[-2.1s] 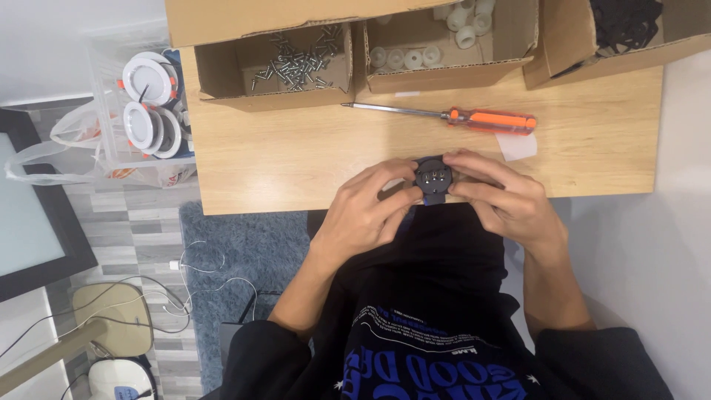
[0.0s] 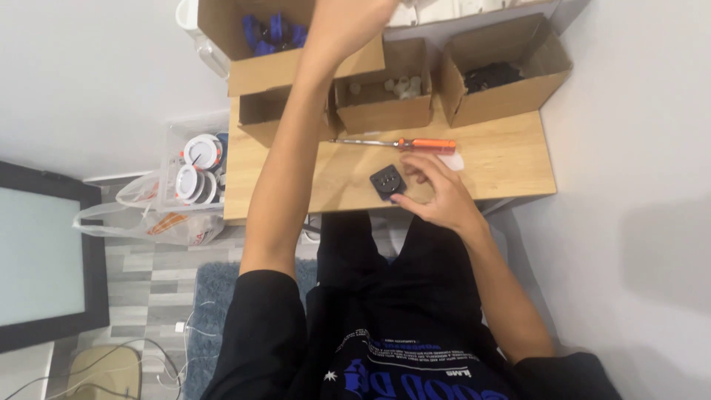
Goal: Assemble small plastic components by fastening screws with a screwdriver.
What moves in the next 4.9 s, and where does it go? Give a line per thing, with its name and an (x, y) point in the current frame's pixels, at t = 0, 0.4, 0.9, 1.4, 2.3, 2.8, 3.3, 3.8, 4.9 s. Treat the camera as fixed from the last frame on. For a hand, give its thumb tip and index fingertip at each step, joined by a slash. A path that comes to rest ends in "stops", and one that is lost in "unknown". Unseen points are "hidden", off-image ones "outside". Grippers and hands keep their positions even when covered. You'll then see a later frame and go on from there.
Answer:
blue socket cover with black underside: (388, 182) (389, 183) (409, 198) (408, 202) (382, 241) (385, 216) (375, 189) stops
white square socket housing: hidden (339, 135) (370, 178) (379, 183) (380, 187) (380, 187) (380, 187) (383, 184) (373, 202)
left hand: (394, 7)/outside (349, 169)/(335, 108) (374, 200)/(357, 160) (381, 208)/(361, 162) (364, 235)/(357, 226) (357, 201)/(354, 183) (366, 176)/(358, 156) (366, 175)/(361, 155) (373, 183)/(377, 168)
right hand: (393, 199)/(400, 164) (380, 205)/(385, 164) (393, 216)/(405, 176) (385, 217)/(400, 174) (373, 242)/(378, 215) (385, 220)/(382, 193) (370, 189)/(375, 168) (372, 188)/(377, 165) (373, 191)/(383, 158)

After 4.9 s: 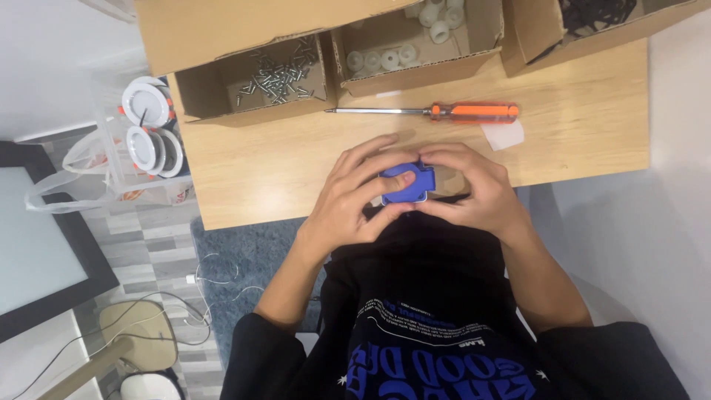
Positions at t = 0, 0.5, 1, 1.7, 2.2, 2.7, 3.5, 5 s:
blue socket cover with black underside: (407, 183) (409, 184) (408, 177) (408, 177) (409, 176) (408, 184) (408, 184) (441, 244)
white square socket housing: (402, 200) (406, 198) (405, 201) (405, 203) (407, 205) (409, 208) hidden (448, 219)
small white round plug: hidden hidden hidden hidden hidden hidden (473, 243) (473, 218)
left hand: (417, 206)/(418, 178) (492, 168)/(468, 86) (545, 80)/(454, 77) (533, 65)/(463, 59) (523, 65)/(449, 68) (520, 177)/(509, 115) (451, 274)/(442, 260) (441, 257)/(443, 252)
right hand: (408, 200)/(423, 157) (411, 210)/(429, 159) (409, 216)/(424, 167) (407, 215)/(423, 168) (408, 215)/(424, 169) (477, 174)/(481, 147) (476, 254)/(484, 238) (473, 222)/(474, 210)

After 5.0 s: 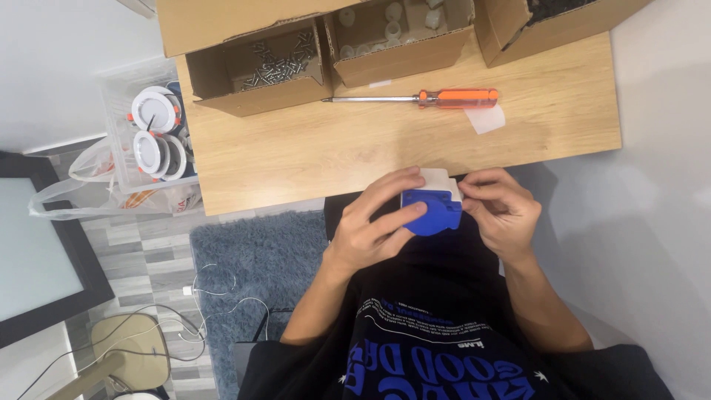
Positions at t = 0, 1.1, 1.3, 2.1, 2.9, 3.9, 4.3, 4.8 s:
blue socket cover with black underside: (431, 212) (464, 258) (441, 240) (414, 162) (408, 152) stops
white square socket housing: (435, 183) (451, 218) (438, 205) (404, 143) (393, 136) (389, 160) stops
orange-handled screwdriver: (423, 99) (423, 99) (423, 99) (433, 107) (378, 75) (404, 71) (505, 129) (528, 191)
small silver screw: hidden hidden hidden hidden hidden (278, 58) (339, 120) (357, 184)
left hand: (430, 219)/(431, 208) (455, 271)/(468, 270) (397, 260)/(439, 244) (411, 172)/(395, 140) (394, 153)/(389, 131) (388, 181)/(355, 138) (317, 153)/(284, 129) (356, 190)/(354, 181)
right hand: (461, 195)/(462, 183) (463, 174)/(463, 224) (463, 188)/(478, 226) (467, 113)/(471, 91) (451, 92)/(449, 62) (479, 86)/(495, 53) (596, 142)/(601, 120) (618, 204)/(628, 183)

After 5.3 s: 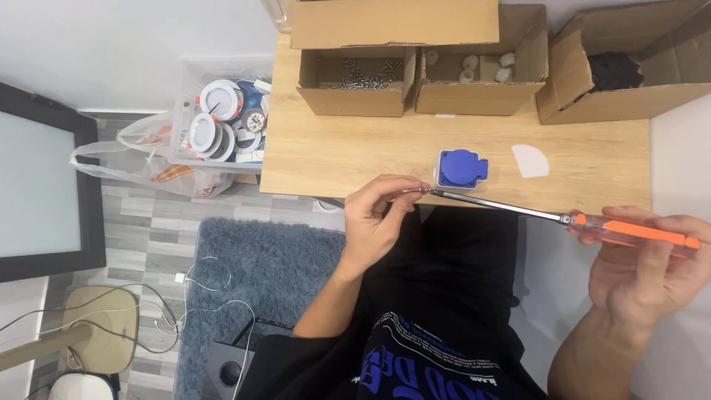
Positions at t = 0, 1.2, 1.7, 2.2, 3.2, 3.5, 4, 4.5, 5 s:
blue socket cover with black underside: (461, 168) (461, 168) (469, 189) stops
white square socket housing: (438, 172) (438, 172) (452, 208) stops
orange-handled screwdriver: (579, 220) (581, 208) (621, 181) (589, 161) (561, 148) (563, 152) (560, 153) (560, 155) (560, 161)
small silver screw: (416, 190) (460, 240) (514, 194) (517, 186) hidden hidden hidden hidden hidden
left hand: (415, 192)/(419, 186) (446, 200)/(461, 177) (474, 210)/(493, 181) (487, 217)/(495, 180) stops
right hand: (659, 234)/(659, 226) (649, 191)/(700, 157) outside/(686, 145) (650, 136)/outside (572, 138)/(650, 58) (574, 157)/(649, 62) (532, 130)/(648, 67) (559, 149)/(647, 59) (527, 146)/(651, 81)

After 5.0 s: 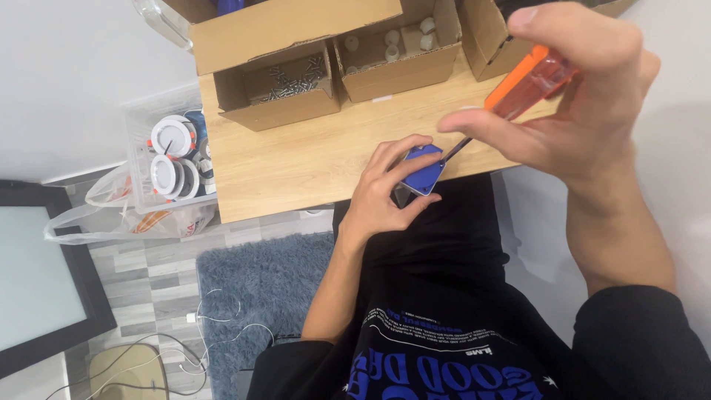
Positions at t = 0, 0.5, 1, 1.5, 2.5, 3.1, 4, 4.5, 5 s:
white square socket housing: (407, 192) (408, 193) (406, 194) (407, 193) (408, 195) (408, 196) (407, 197) (409, 198) (420, 205)
orange-handled screwdriver: (480, 126) (477, 125) (475, 123) (474, 125) (477, 127) (481, 132) (484, 141) (465, 137) (497, 153)
right hand: (441, 120)/(531, 26) (485, 121)/(523, 14) (468, 117)/(515, 10) (463, 116)/(505, 29) (454, 112)/(517, 25) (514, 126)/(523, 35) (519, 142)/(521, 66) (465, 157)/(514, 66) (515, 157)/(534, 131)

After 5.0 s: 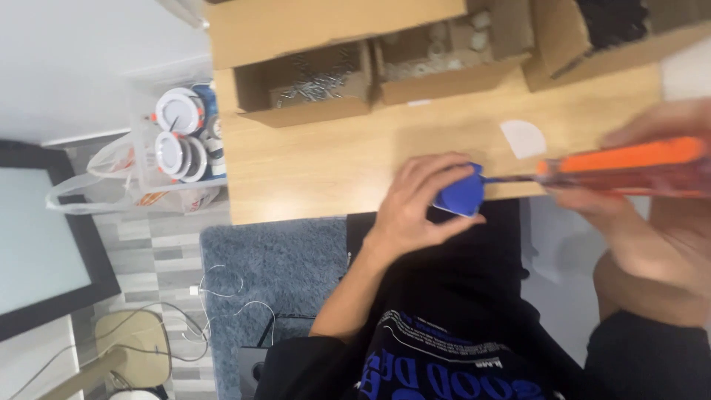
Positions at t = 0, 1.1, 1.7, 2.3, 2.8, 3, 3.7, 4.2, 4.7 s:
blue socket cover with black underside: (461, 190) (459, 158) (459, 160) (459, 160) (459, 160) (459, 160) (459, 160) (459, 160) (467, 171)
white square socket housing: (442, 210) (476, 191) (449, 159) (449, 159) (449, 159) (449, 159) (449, 159) (449, 159) (454, 174)
orange-handled screwdriver: (547, 173) (368, 58) (448, 99) (531, 236) (547, 260) (568, 252) (583, 233) (594, 232) (604, 246)
small silver screw: hidden hidden (307, 76) (366, 209) (402, 225) (401, 227) (422, 226) (480, 257) (513, 279)
left hand: (485, 220)/(469, 168) (445, 171)/(442, 135) (414, 195)/(397, 149) (373, 196)/(358, 177) (399, 214)/(404, 204) (403, 221)/(406, 213) (417, 232)/(415, 226) (482, 279)/(479, 260) (464, 213)/(491, 175)
right hand: (567, 180)/(596, 154) (407, 71)/(422, 43) (504, 122)/(580, 113) (600, 260)/(689, 264) (607, 282)/(692, 291) (637, 278)/outside (651, 246)/outside (668, 221)/outside (662, 229)/outside

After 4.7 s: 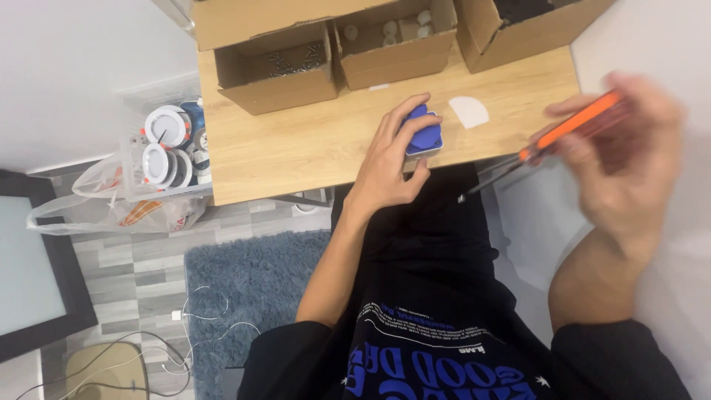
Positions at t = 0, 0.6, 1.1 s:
blue socket cover with black underside: (423, 130) (426, 150) (428, 151)
white square socket housing: (422, 156) (414, 169) (414, 170)
orange-handled screwdriver: (526, 156) (537, 91) (498, 95)
small silver screw: (461, 199) (445, 149) (448, 146)
left hand: (422, 163)/(438, 121) (435, 175)/(437, 134) (440, 178)/(438, 135)
right hand: (565, 134)/(610, 85) (610, 45)/(635, 13) (515, 80)/(582, 5)

